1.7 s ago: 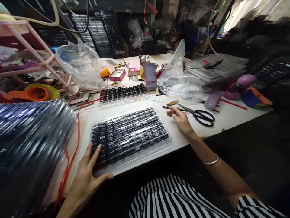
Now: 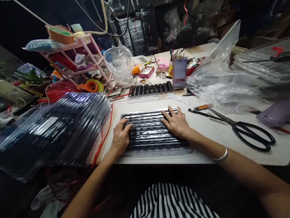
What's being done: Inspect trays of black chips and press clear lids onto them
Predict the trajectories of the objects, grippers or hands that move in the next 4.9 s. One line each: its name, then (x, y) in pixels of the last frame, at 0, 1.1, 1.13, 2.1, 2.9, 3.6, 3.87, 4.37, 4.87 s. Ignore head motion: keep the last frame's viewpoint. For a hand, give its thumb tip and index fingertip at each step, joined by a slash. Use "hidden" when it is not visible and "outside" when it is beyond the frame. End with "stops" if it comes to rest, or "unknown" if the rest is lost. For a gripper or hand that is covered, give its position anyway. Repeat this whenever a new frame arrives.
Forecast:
clear ribbed plastic lid: (153, 131) (151, 133) (153, 136) (152, 136) (150, 133) (147, 133) (148, 133) (147, 134) (145, 122)
left hand: (128, 129)/(133, 124) (119, 140)/(122, 131) (118, 143)/(121, 133) (120, 120)/(121, 128) (129, 130)/(134, 122) (136, 131)/(134, 121) (124, 133)/(124, 123) (119, 137)/(121, 128) unknown
right hand: (161, 119)/(161, 110) (178, 131)/(172, 122) (182, 133)/(175, 124) (181, 119)/(184, 125) (142, 133)/(141, 132) (155, 136)/(152, 121) (173, 131)/(173, 120) (182, 127)/(181, 120) (194, 121)/(194, 101)

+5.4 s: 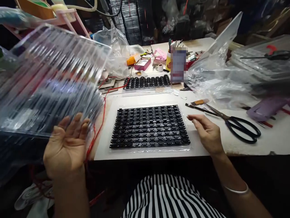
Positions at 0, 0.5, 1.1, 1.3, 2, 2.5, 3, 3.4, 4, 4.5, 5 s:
clear ribbed plastic lid: (52, 82) (35, 105) (63, 94) (63, 94) (63, 94) (63, 94) (63, 94) (63, 94) (63, 94) (37, 110) (121, 102)
left hand: (61, 124)/(72, 119) (95, 127)/(100, 117) (120, 110)/(121, 110) (121, 110)/(120, 110) (119, 111)/(123, 111) (120, 109)/(122, 112) (118, 108)/(119, 109) (115, 129)/(112, 118) (112, 143)/(109, 134) (29, 121)/(63, 112) (96, 133)/(99, 126)
right hand: (194, 120)/(189, 115) (191, 121)/(187, 117) (193, 121)/(188, 118) (194, 120)/(188, 117) (193, 121)/(188, 118) (192, 122)/(188, 118) (194, 121)/(189, 118) (189, 124)/(183, 116) (187, 126)/(185, 119) (187, 128)/(186, 120) (209, 109)/(194, 99)

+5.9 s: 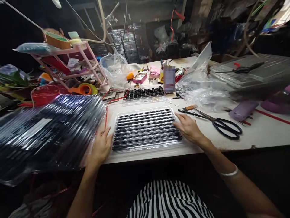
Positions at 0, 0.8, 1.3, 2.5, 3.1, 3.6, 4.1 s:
clear tray of black chips: (146, 130) (145, 129) (142, 129) (140, 118) (144, 133) stops
clear ribbed plastic lid: (146, 128) (145, 127) (143, 127) (140, 117) (144, 132) stops
left hand: (113, 133)/(112, 127) (131, 131)/(125, 121) (125, 133)/(123, 123) unknown
right hand: (172, 123)/(173, 114) (151, 132)/(152, 118) (155, 127)/(156, 116) (173, 107)/(174, 110) (153, 123)/(150, 116) (147, 124)/(146, 115) (148, 123)/(146, 115)

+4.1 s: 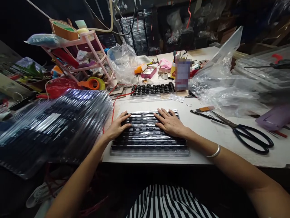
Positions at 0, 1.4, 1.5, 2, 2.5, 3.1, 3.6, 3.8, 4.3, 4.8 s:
clear ribbed plastic lid: (150, 131) (151, 131) (152, 131) (150, 130) (152, 130) (149, 131) (150, 131) (149, 124) (136, 110) (153, 128)
left hand: (132, 123)/(131, 114) (123, 129)/(126, 120) (123, 131)/(130, 123) (130, 129)/(135, 131) (128, 131)/(133, 125) (121, 139)/(123, 130) (131, 158)/(125, 136) (132, 159)/(122, 135) (116, 148)/(111, 133) (129, 156)/(120, 134)
right hand: (156, 124)/(154, 114) (155, 124)/(153, 115) (155, 124)/(153, 115) (156, 124)/(154, 115) (159, 121)/(158, 113) (181, 124)/(178, 117) (181, 123)/(179, 118) (196, 115)/(189, 108) (140, 134)/(129, 129) (204, 105)/(192, 101)

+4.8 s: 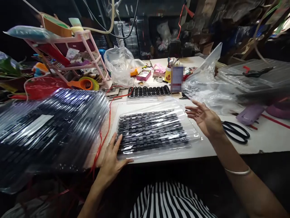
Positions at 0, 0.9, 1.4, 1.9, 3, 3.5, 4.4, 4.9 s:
clear tray of black chips: (151, 132) (152, 130) (200, 158) (231, 181) (250, 190) hidden hidden hidden
clear ribbed plastic lid: (155, 127) (152, 129) (201, 156) (232, 180) (250, 188) hidden hidden hidden
clear tray of black chips: (43, 126) (43, 126) (43, 126) (43, 126) (43, 126) (43, 126) (38, 135) (37, 156)
clear plastic lid with white label: (39, 124) (39, 124) (39, 124) (39, 124) (39, 124) (39, 124) (34, 132) (30, 153)
left hand: (131, 156)/(121, 135) (125, 130)/(124, 124) unknown
right hand: (199, 104)/(189, 101) (173, 126)/(168, 119) (253, 179)/(237, 164) (269, 183)/(261, 179) unknown

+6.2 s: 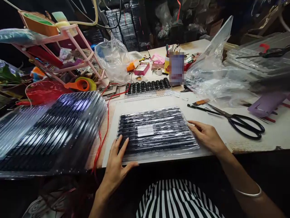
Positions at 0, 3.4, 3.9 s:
clear plastic lid with white label: (152, 130) hidden (67, 125)
slim black pen: (203, 110) (200, 109) (200, 104)
right hand: (188, 126)/(186, 123) (198, 107)/(197, 105) (193, 124)/(190, 119)

